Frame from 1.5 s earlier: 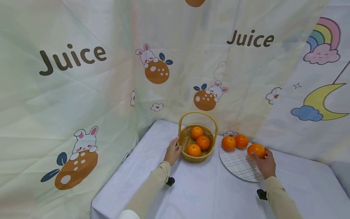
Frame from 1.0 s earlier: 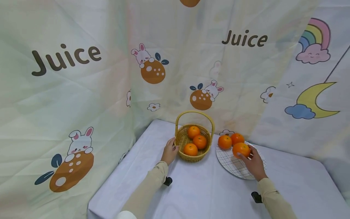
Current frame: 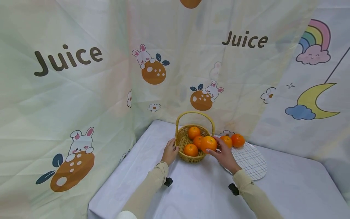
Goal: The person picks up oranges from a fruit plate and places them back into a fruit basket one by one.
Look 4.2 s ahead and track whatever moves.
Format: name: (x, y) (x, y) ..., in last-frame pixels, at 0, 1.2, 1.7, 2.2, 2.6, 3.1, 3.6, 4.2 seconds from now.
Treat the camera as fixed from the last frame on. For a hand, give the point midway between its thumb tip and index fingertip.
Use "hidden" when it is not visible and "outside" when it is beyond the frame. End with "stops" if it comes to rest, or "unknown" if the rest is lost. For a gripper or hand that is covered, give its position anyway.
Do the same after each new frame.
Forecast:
orange: (208, 145) (188, 136) (187, 136) (186, 136) (185, 136) (185, 140) stops
right hand: (211, 143) (191, 134) (189, 134) (188, 135) (187, 135) (188, 136) (189, 136) (191, 139)

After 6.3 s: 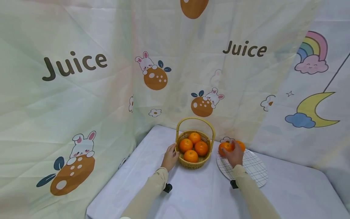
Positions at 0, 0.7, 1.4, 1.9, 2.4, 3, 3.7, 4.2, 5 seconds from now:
orange: (225, 149) (225, 149) (223, 149) (224, 150) (224, 152) (225, 154) (224, 155) (221, 154) (202, 149)
right hand: (230, 145) (226, 144) (225, 148) (225, 149) (226, 150) (228, 151) (226, 153) (222, 152) (203, 147)

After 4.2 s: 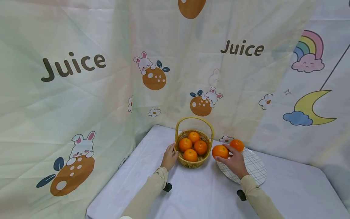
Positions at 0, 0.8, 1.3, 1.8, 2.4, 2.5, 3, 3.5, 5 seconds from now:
orange: (220, 153) (201, 148) (196, 143) (195, 142) (193, 139) (193, 139) (193, 139) (193, 140) (194, 142)
right hand: (221, 151) (202, 146) (196, 141) (195, 141) (194, 138) (194, 138) (193, 139) (192, 140) (198, 144)

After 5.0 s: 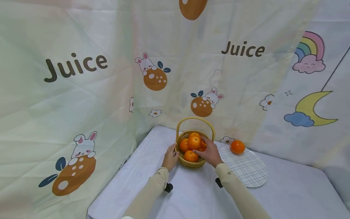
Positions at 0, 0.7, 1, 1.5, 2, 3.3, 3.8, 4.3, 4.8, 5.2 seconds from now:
orange: (237, 147) (237, 147) (237, 147) (237, 147) (237, 147) (238, 147) (239, 147) (237, 150) (229, 154) (221, 154)
right hand: (198, 144) (208, 149) (216, 149) (235, 149) (243, 149) (241, 147) (242, 147) (239, 149) (230, 152) (222, 153)

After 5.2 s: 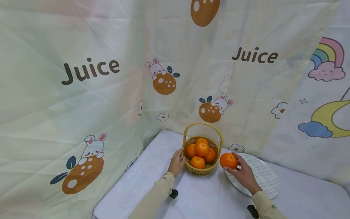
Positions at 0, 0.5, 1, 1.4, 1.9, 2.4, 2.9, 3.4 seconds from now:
orange: (229, 162) (216, 160) (212, 160) (210, 159) stops
right hand: (230, 160) (217, 159) (213, 159) stops

